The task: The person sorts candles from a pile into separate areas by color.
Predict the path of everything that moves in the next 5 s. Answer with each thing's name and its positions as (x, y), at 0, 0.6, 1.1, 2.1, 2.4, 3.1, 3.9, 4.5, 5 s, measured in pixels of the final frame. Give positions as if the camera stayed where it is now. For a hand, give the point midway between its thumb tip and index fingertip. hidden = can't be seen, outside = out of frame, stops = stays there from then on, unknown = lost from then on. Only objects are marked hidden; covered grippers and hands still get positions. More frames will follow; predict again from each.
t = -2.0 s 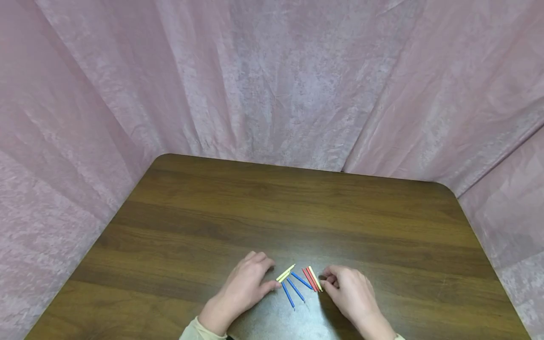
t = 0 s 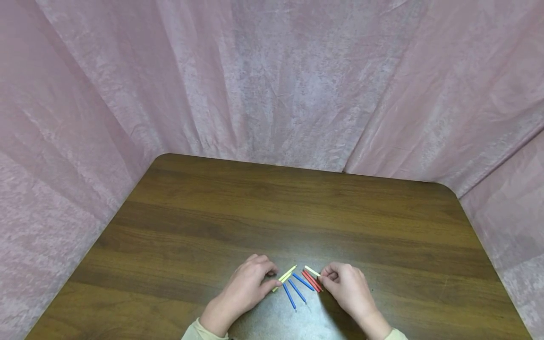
yellow candle: (314, 272) (313, 266) (311, 266) (311, 262) (311, 259) (310, 256) (309, 253) (305, 250) (305, 250)
left hand: (276, 277) (277, 278) (277, 277) (277, 278) (277, 279) (274, 283) (273, 287) (272, 289) (272, 291)
right hand: (318, 278) (318, 269) (318, 266) (317, 262) (316, 260) (316, 256) (314, 253) (311, 250) (310, 249)

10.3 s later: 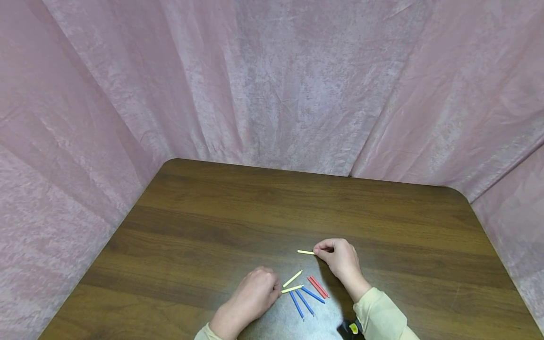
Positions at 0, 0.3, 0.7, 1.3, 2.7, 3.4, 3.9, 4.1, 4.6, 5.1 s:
yellow candle: (292, 289) (292, 288) (292, 287) (294, 286) (295, 282) (295, 279) (297, 277) (297, 276) stops
left hand: (273, 292) (274, 291) (274, 289) (276, 287) (276, 283) (276, 280) (278, 278) (279, 277) (281, 275) (282, 273)

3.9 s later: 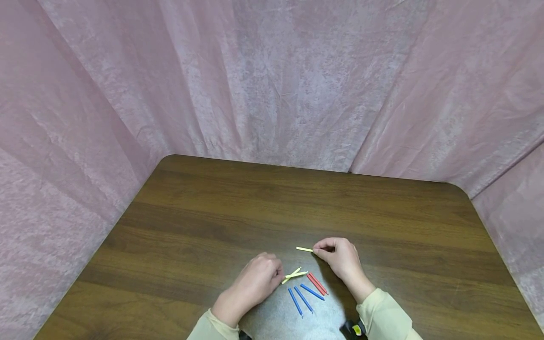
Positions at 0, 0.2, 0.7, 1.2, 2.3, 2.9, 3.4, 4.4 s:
yellow candle: (296, 275) (296, 274) (297, 271) (297, 270) (299, 265) (301, 262) stops
left hand: (277, 275) (278, 275) (280, 273) (281, 270) (283, 266) (284, 263) (286, 261) (285, 258)
right hand: (311, 249) (312, 249) (314, 251) (316, 253) (316, 257) (315, 261) (313, 263) (311, 265)

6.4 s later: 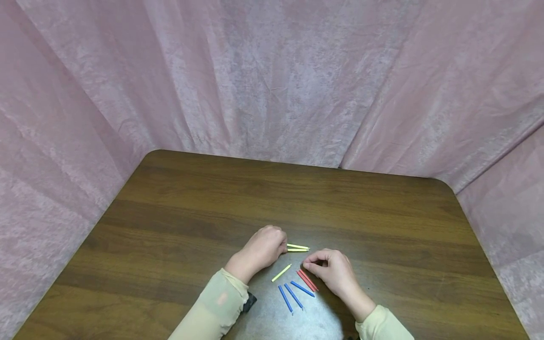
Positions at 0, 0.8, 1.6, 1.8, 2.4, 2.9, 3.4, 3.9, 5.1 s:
left hand: (281, 249) (281, 247) (280, 246) (281, 247) (280, 249) (280, 252) (277, 258) (274, 261) (271, 267)
right hand: (301, 264) (301, 264) (301, 264) (301, 264) (299, 263) (297, 263) (294, 262) (290, 263) (286, 265)

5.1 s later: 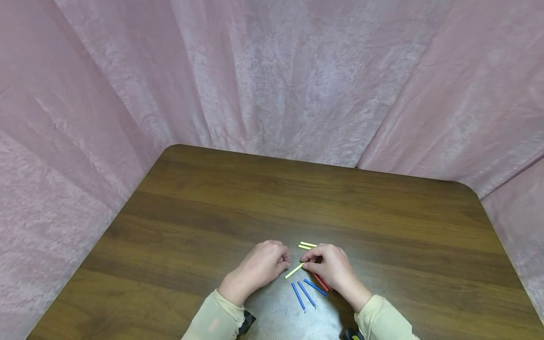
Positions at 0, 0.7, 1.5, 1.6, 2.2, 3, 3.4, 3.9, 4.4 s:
yellow candle: (294, 271) (294, 272) (293, 271) (293, 270) (295, 267) (302, 260) (305, 259) (309, 256) (309, 254)
right hand: (300, 263) (301, 267) (301, 268) (301, 268) (303, 264) (310, 259) (314, 259) (318, 257) (318, 254)

